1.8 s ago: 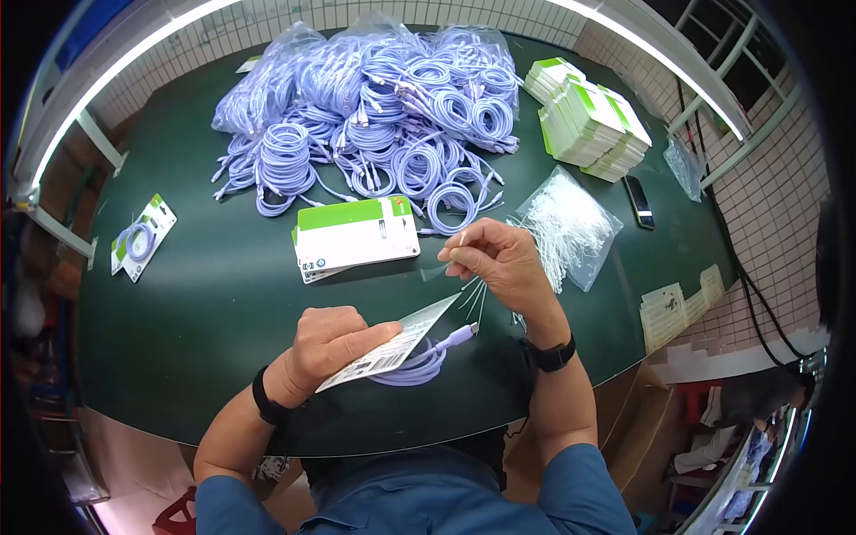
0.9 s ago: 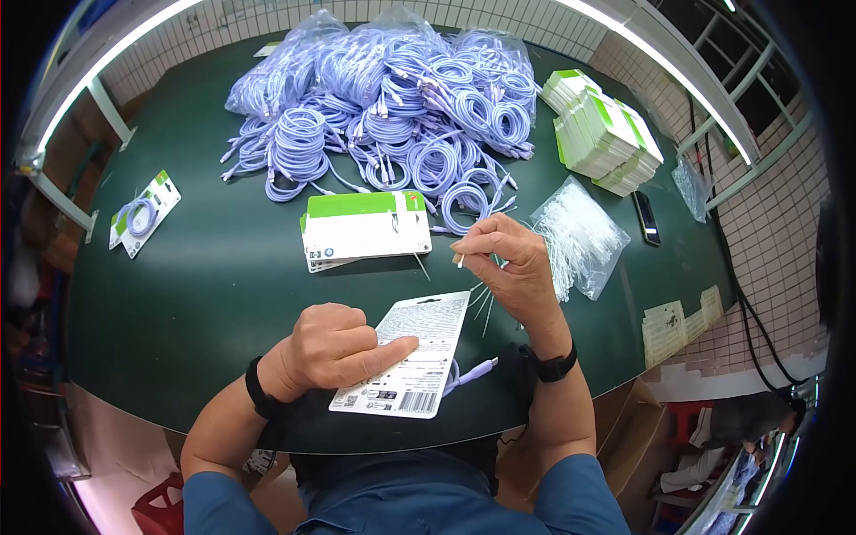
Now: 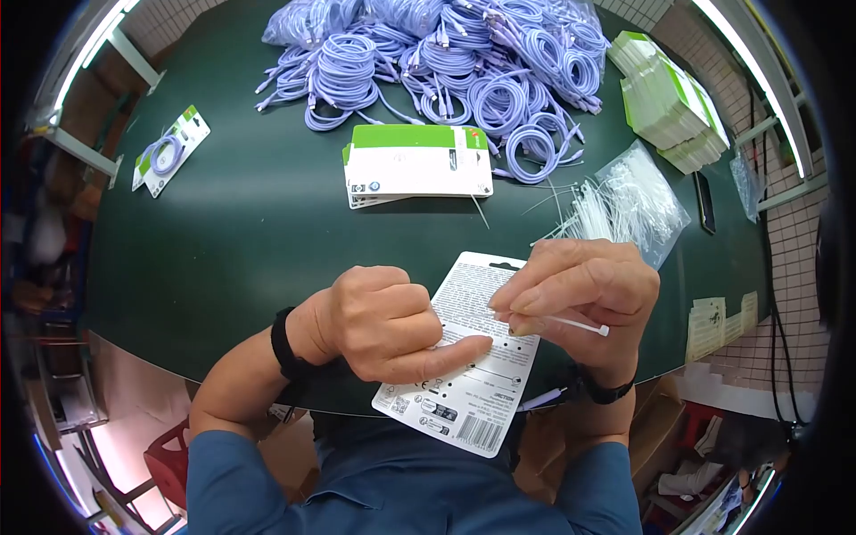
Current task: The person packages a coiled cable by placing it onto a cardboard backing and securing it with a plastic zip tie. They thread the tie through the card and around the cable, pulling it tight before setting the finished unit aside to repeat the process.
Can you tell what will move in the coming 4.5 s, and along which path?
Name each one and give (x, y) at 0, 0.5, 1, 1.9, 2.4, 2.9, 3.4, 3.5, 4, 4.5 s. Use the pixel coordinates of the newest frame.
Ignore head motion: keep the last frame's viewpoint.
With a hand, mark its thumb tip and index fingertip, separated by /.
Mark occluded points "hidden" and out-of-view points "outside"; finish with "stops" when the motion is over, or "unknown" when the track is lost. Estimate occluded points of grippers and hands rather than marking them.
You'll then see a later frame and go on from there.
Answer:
green and white backing card: (461, 354) (461, 357) (462, 358) (465, 362) (455, 306) (458, 173) stops
coiled purple cable: (538, 400) (540, 402) (540, 401) (543, 403) (484, 331) (449, 169) (454, 166) (450, 163) (462, 169) (465, 170)
white zip tie: (562, 321) (547, 311) (523, 312) (495, 317) (495, 259) (436, 241) (447, 243) (441, 245) (451, 231) (452, 248)
left hand: (439, 343)/(483, 341) (448, 346)/(483, 338) (448, 348)/(480, 338) (448, 348)/(482, 339) (464, 306)/(482, 284) (438, 175)/(427, 156) (445, 177)/(433, 154) (440, 172)/(430, 152) (446, 187)/(434, 164) (442, 185)/(436, 168)
right hand: (507, 318)/(521, 305) (497, 321)/(501, 305) (480, 316)/(491, 309) (477, 330)/(475, 321) (541, 222)/(546, 192) (451, 266)/(443, 258) (452, 261)/(453, 259) (450, 266)/(450, 265) (461, 233)/(465, 225) (449, 226)/(454, 220)

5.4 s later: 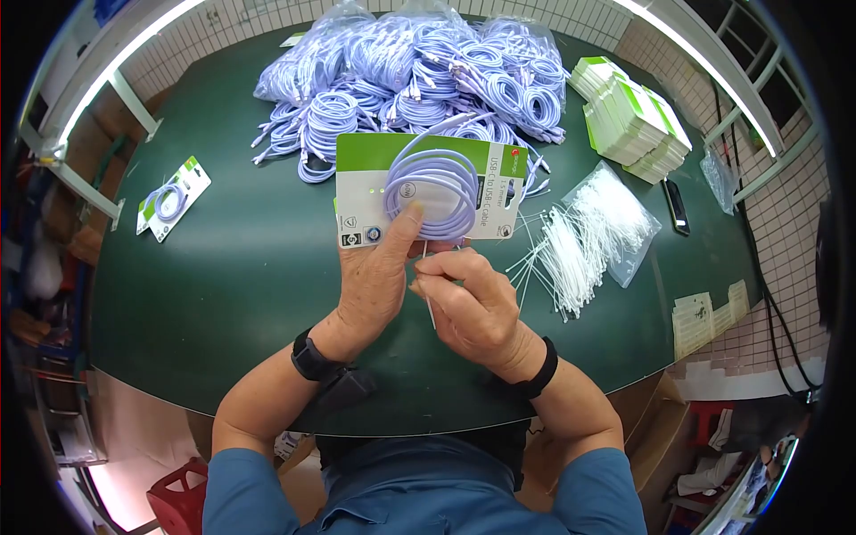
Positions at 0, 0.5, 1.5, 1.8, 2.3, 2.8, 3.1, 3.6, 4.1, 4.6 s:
green and white backing card: (431, 190) (430, 191) (445, 216) (442, 207) (443, 207) (443, 209) (450, 216) (452, 218) (446, 211) (486, 249)
coiled purple cable: (432, 194) (431, 197) (450, 211) (445, 208) (447, 210) (447, 211) (455, 216) (454, 218) (445, 216) (478, 258)
white zip tie: (424, 274) (424, 276) (442, 253) (439, 264) (440, 268) (441, 270) (446, 272) (443, 269) (435, 254) (457, 288)
left hand: (411, 208)/(409, 183) (415, 211)/(414, 189) (434, 233)/(432, 208) (431, 226)/(425, 201) (430, 230)/(421, 200) (432, 230)/(427, 209) (436, 242)/(436, 229) (435, 243)/(437, 222) (429, 232)/(430, 201) (459, 264)/(465, 226)
right hand: (422, 284)/(425, 279) (417, 289)/(424, 284) (462, 249)/(451, 238) (460, 269)/(443, 262) (463, 272)/(452, 264) (460, 265)/(453, 259) (454, 259)/(450, 253) (455, 264)/(450, 252) (501, 240)/(515, 235) (509, 273)/(490, 248)

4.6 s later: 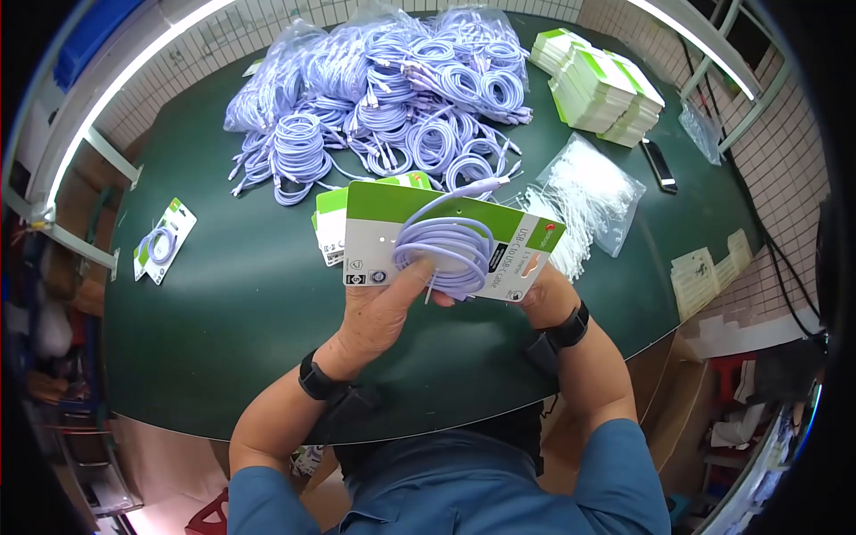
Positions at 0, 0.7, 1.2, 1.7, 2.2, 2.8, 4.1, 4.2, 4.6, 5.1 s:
green and white backing card: (451, 243) (453, 246) (446, 245) (433, 243) (437, 248) (403, 268) (405, 281) (405, 282) (407, 281) (419, 287)
coiled purple cable: (444, 254) (454, 263) (452, 257) (438, 246) (429, 256) (399, 273) (403, 286) (404, 286) (405, 285) (410, 292)
white zip tie: (431, 286) (442, 293) (446, 282) hidden hidden (399, 297) (402, 300) (402, 300) (406, 282) (411, 260)
left hand: (426, 263)/(427, 224) (429, 269)/(431, 232) (430, 267)/(431, 233) (425, 262)/(423, 230) (422, 265)/(417, 226) (368, 275)/(339, 211) (384, 281)/(389, 266) (385, 282)/(387, 269) (386, 283)/(386, 273) (387, 295)/(391, 281)
right hand: (482, 263)/(462, 241) (494, 271)/(474, 257) (480, 262)/(463, 244) (457, 245)/(442, 225) (466, 224)/(454, 221) (439, 247)/(433, 237) (425, 271)/(431, 262) (424, 273)/(433, 263) (429, 274)/(439, 266) (468, 237)/(468, 228)

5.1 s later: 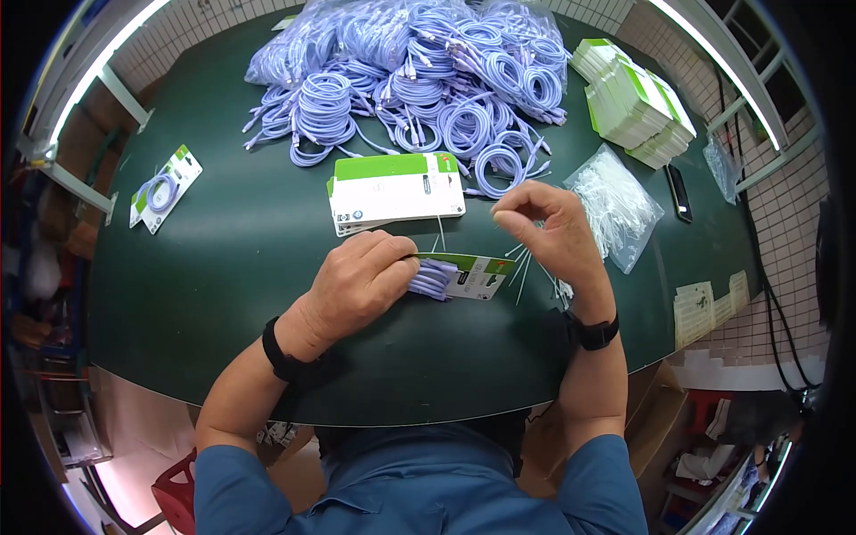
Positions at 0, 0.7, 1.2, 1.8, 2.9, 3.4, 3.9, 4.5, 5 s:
green and white backing card: (439, 274) (444, 283) (426, 293) (446, 293) (460, 283) (462, 288) stops
coiled purple cable: (428, 278) (430, 290) (413, 298) (434, 297) (448, 287) (451, 291) stops
white zip tie: (435, 245) (435, 250) (418, 260) (442, 260) (451, 251) hidden hidden hidden hidden
white zip tie: (441, 233) (441, 233) (403, 232) (494, 216) (468, 220) (455, 239) (448, 248) (448, 283) (451, 300)
left hand: (402, 277)/(411, 264) (404, 291)/(410, 279) (390, 295)/(395, 284) (406, 294)/(415, 284) (420, 287)/(430, 273) (421, 291)/(430, 279) unknown
right hand: (497, 230)/(498, 221) (480, 224)/(472, 206) (436, 225)/(431, 211) (479, 190)/(490, 197) (468, 205)/(464, 204) (450, 219)/(453, 224) (442, 236)/(445, 237) (453, 240)/(443, 245) (443, 262)/(429, 257)

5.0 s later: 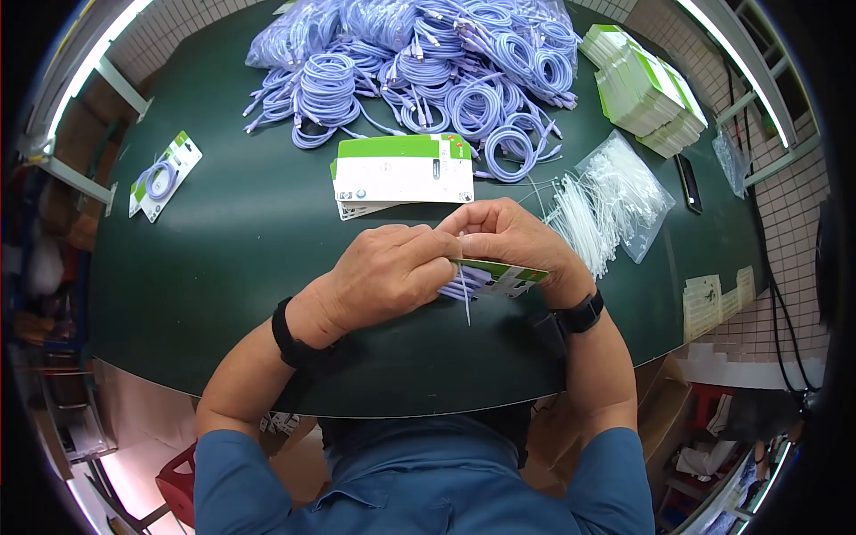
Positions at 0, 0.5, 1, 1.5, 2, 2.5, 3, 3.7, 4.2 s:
green and white backing card: (471, 277) (461, 280) (445, 267) (446, 275) (452, 284) (455, 287) (451, 284) (442, 278) (441, 268)
coiled purple cable: (460, 282) (447, 287) (438, 269) (438, 275) (444, 284) (447, 287) (444, 284) (435, 280) (432, 269)
white zip tie: hidden hidden hidden (444, 302) (455, 312) (458, 315) (451, 313) (443, 308) (440, 299)
white zip tie: (464, 288) (462, 242) (449, 223) (445, 229) (444, 229) (448, 229) (452, 224) (457, 268) (440, 247)
left hand: (435, 277)/(440, 272) (434, 276)/(437, 260) (420, 257)/(425, 240) (423, 262)/(426, 245) (431, 270)/(437, 251) (436, 273)/(441, 254) (432, 270)/(435, 252) (424, 264)/(430, 246) (419, 252)/(444, 231)
right hand: (453, 247)/(437, 241) (487, 203)/(478, 189) (452, 267)/(440, 224) (448, 247)/(447, 230) (448, 226)/(454, 223) (450, 221)/(456, 217) (449, 224)/(447, 213) (454, 264)/(435, 248) (453, 262)/(438, 249)

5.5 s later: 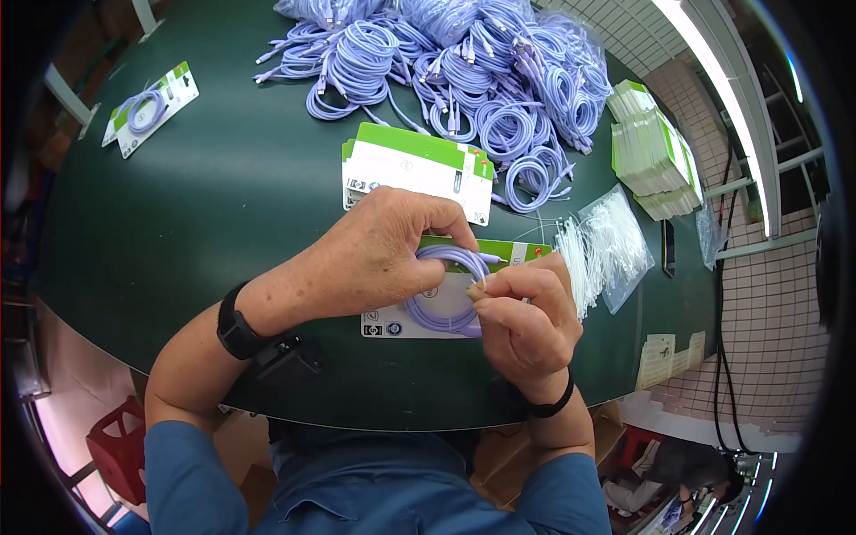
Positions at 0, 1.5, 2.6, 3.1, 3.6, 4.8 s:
green and white backing card: (455, 288) (456, 274) (483, 309) (485, 326) (487, 308) (494, 223)
coiled purple cable: (445, 288) (441, 272) (461, 309) (465, 321) (472, 306) (473, 247)
white zip tie: (449, 324) hidden (462, 344) hidden hidden hidden
white zip tie: (476, 282) (455, 251) (468, 281) (483, 272) (473, 264) hidden
left hand: (434, 266)/(463, 248) (430, 253)/(458, 240) (441, 284)/(478, 273) (440, 303)/(485, 302) (463, 315)/(487, 290) (457, 243)/(458, 213)
right hand: (477, 298)/(482, 301) (463, 296)/(475, 299) (478, 303)/(472, 272) (497, 267)/(500, 267) (486, 256)/(490, 256) (547, 210)/(531, 201)

